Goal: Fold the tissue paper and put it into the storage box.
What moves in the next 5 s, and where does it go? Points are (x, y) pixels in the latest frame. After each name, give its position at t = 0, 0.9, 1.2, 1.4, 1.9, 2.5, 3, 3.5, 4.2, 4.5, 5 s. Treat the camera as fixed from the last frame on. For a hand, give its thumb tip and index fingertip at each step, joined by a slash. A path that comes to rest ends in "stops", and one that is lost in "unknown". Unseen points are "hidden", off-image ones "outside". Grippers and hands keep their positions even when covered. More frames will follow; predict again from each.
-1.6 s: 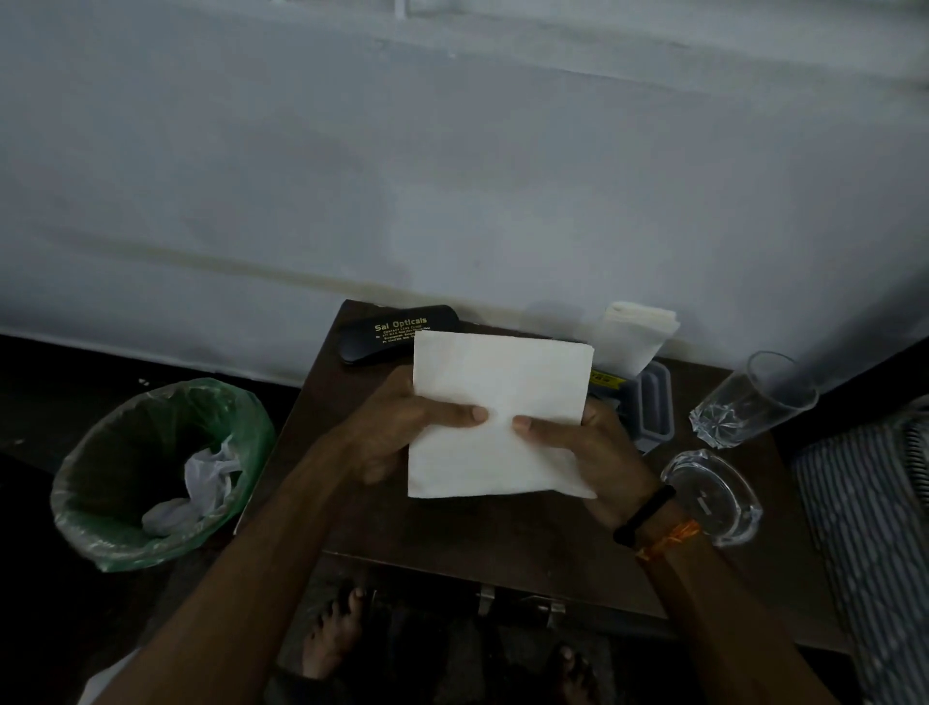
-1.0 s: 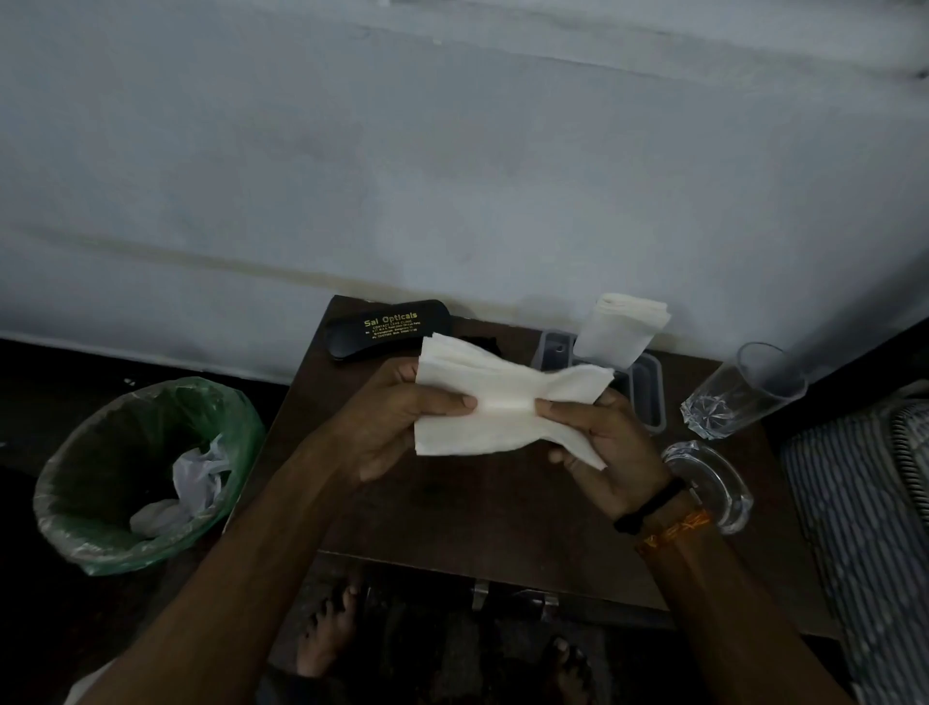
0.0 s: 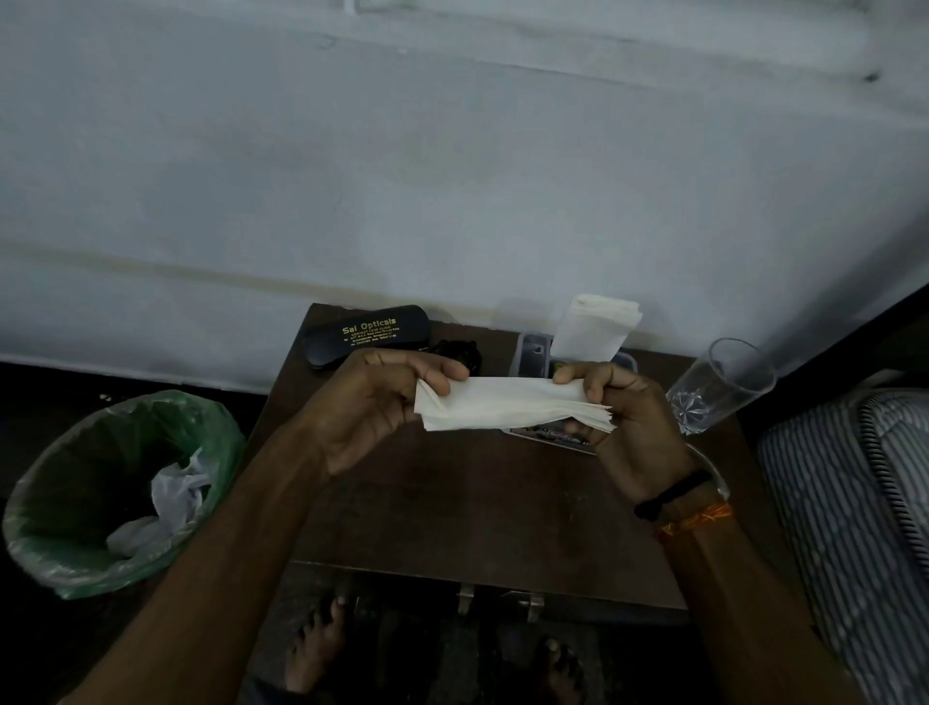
white tissue paper stack: (508, 404) (526, 384) (532, 409) (499, 427) (487, 439) (507, 432) (531, 406) (593, 355) (677, 331) (680, 334) (669, 340)
left hand: (421, 392)/(447, 394) (500, 381)/(494, 337) (501, 415)/(499, 376) (484, 434)/(488, 386) (481, 452)/(482, 405) (495, 448)/(491, 397) (502, 430)/(498, 391) (512, 411)/(507, 392) (562, 359)/(564, 354) (574, 364)/(568, 355) (574, 371)/(563, 360)
right hand: (582, 400)/(592, 405) (536, 369)/(524, 361) (494, 420)/(506, 372) (483, 434)/(494, 391) (486, 480)/(494, 433) (488, 469)/(500, 430) (493, 432)/(501, 407) (534, 398)/(545, 369) (614, 364)/(617, 356) (618, 368)/(622, 354) (605, 377)/(615, 368)

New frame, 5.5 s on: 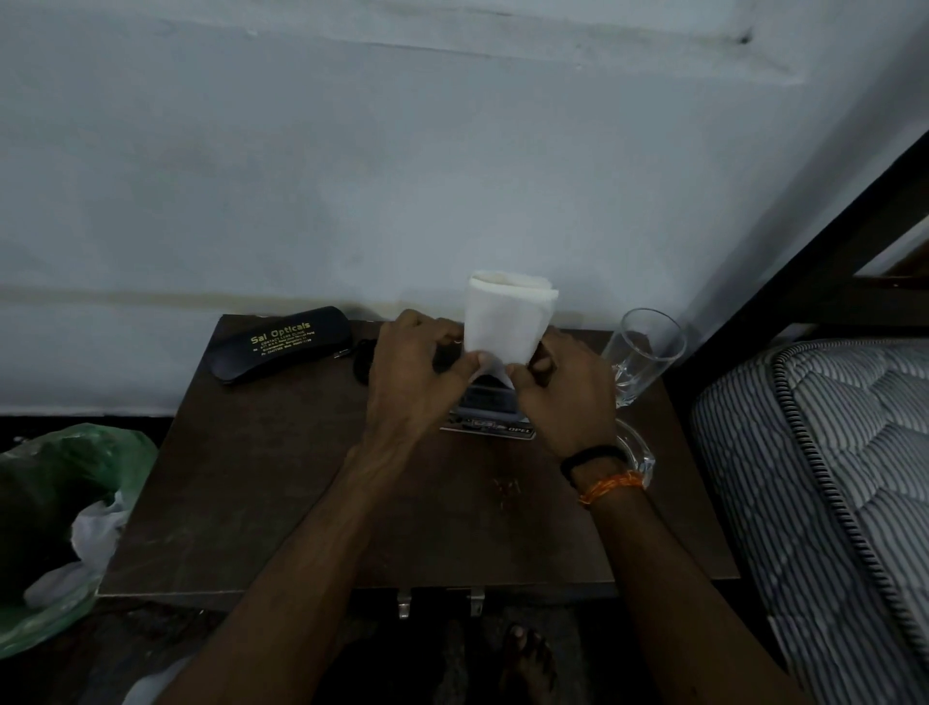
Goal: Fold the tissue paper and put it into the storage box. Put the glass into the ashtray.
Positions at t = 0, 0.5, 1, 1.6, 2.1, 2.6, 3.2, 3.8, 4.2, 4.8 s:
white tissue paper stack: (507, 323) (504, 337) (501, 343) (503, 342) (489, 310) stops
grey plastic storage box: (491, 398) (491, 398) (491, 398) (491, 398) (491, 398) (484, 364) (477, 353) stops
clear drinking glass: (642, 353) (642, 353) (642, 353) (642, 353) (642, 353) (642, 353) (642, 353) (634, 357) (672, 338) (629, 435)
left hand: (486, 350)/(468, 333) (486, 363)/(466, 342) (480, 352)/(464, 356) (484, 362)/(466, 356) (452, 424)/(416, 378) (438, 384)/(424, 384) (478, 412)/(466, 413) (548, 466)/(539, 427) (554, 466)/(546, 426) (568, 469)/(561, 427)
right hand: (514, 365)/(524, 350) (523, 342)/(531, 343) (517, 354)/(522, 348) (515, 356)/(526, 349) (514, 408)/(546, 409) (524, 393)/(537, 385) (655, 335)/(701, 335) (603, 353)/(667, 332) (643, 328)/(709, 317) (598, 444)/(662, 409)

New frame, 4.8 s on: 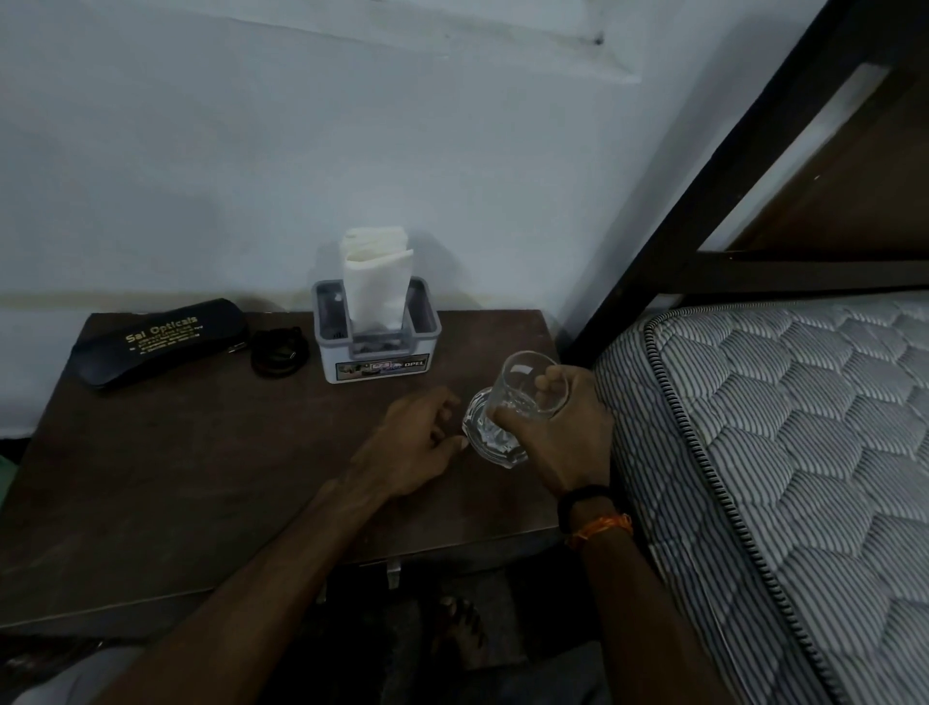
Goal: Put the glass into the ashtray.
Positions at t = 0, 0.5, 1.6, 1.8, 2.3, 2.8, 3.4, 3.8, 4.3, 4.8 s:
clear drinking glass: (520, 401) (524, 398) (521, 400) (521, 392) (518, 344) (510, 313) stops
clear glass ashtray: (499, 427) (499, 427) (505, 425) (505, 417) (503, 368) (495, 341) stops
left hand: (468, 438)/(461, 401) (468, 441)/(466, 409) (456, 432)/(454, 401) (446, 431)/(445, 396) (434, 441)/(436, 398) (402, 437)/(407, 397) (344, 421)/(353, 394) (194, 366)/(189, 347) (158, 367)/(135, 321) (97, 382)/(101, 327)
right hand: (491, 412)/(545, 375) (495, 416)/(549, 371) (470, 463)/(526, 410) (471, 450)/(517, 407) (471, 396)/(513, 359) (464, 363)/(506, 330) (493, 390)/(513, 389) (321, 438)/(346, 442) (282, 426)/(296, 429) (285, 426)/(294, 428)

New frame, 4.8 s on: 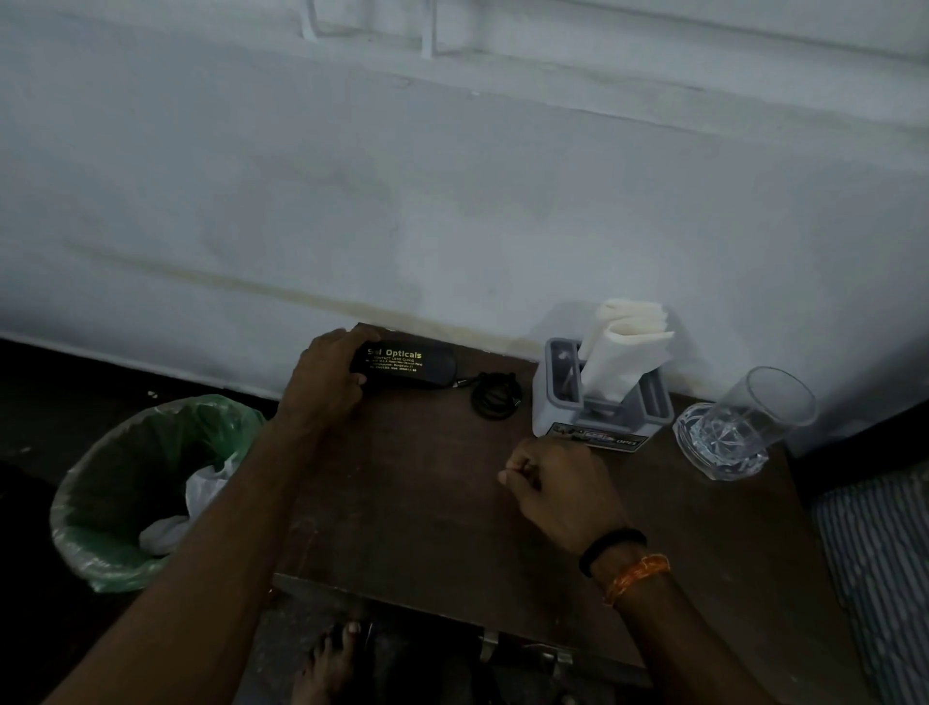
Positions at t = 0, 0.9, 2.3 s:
left hand: (358, 383)/(371, 339) (367, 388)/(381, 338) (554, 404)/(560, 367)
right hand: (501, 471)/(508, 476) (511, 460)/(520, 470) (643, 429)/(669, 410)

